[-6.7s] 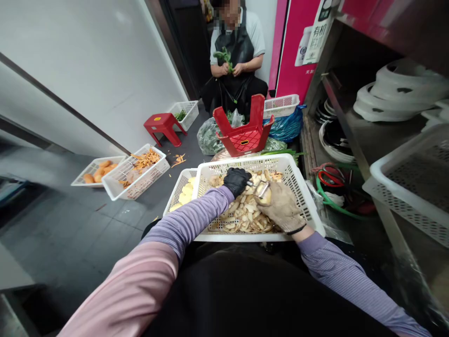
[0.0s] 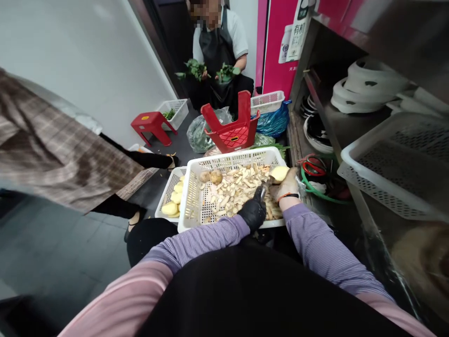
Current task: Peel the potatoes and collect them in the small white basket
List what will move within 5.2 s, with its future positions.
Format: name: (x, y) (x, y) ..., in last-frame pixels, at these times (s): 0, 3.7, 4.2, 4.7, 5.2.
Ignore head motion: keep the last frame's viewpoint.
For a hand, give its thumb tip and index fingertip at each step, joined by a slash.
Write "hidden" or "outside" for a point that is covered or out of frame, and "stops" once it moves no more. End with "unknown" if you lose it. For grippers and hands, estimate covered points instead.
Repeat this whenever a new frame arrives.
metal vegetable peeler: (263, 190) (265, 197) (262, 198) (260, 198) (250, 177)
large potato: (279, 175) hidden (280, 174) (276, 176) (265, 181)

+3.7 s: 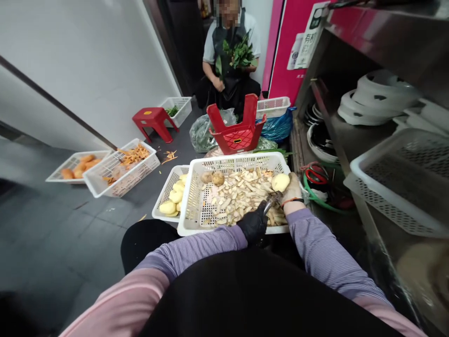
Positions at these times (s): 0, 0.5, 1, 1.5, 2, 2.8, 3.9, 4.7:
metal vegetable peeler: (269, 203) (267, 203) (265, 203) (257, 182) (267, 178) (263, 178) (266, 208) (264, 181)
large potato: hidden (285, 181) (281, 182) (271, 186) (279, 180) (274, 186) (281, 181) (278, 184)

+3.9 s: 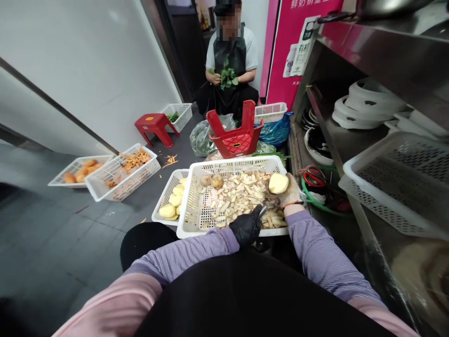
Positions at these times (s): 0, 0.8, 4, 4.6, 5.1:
metal vegetable peeler: (264, 210) (261, 183) (227, 210) (233, 190) (243, 190)
potato: (206, 181) (206, 181) hidden (251, 204) (252, 196)
left hand: (260, 215)/(259, 198) (259, 207)/(257, 190) (222, 212)/(226, 204) (229, 187)/(229, 185) (235, 178)/(236, 178)

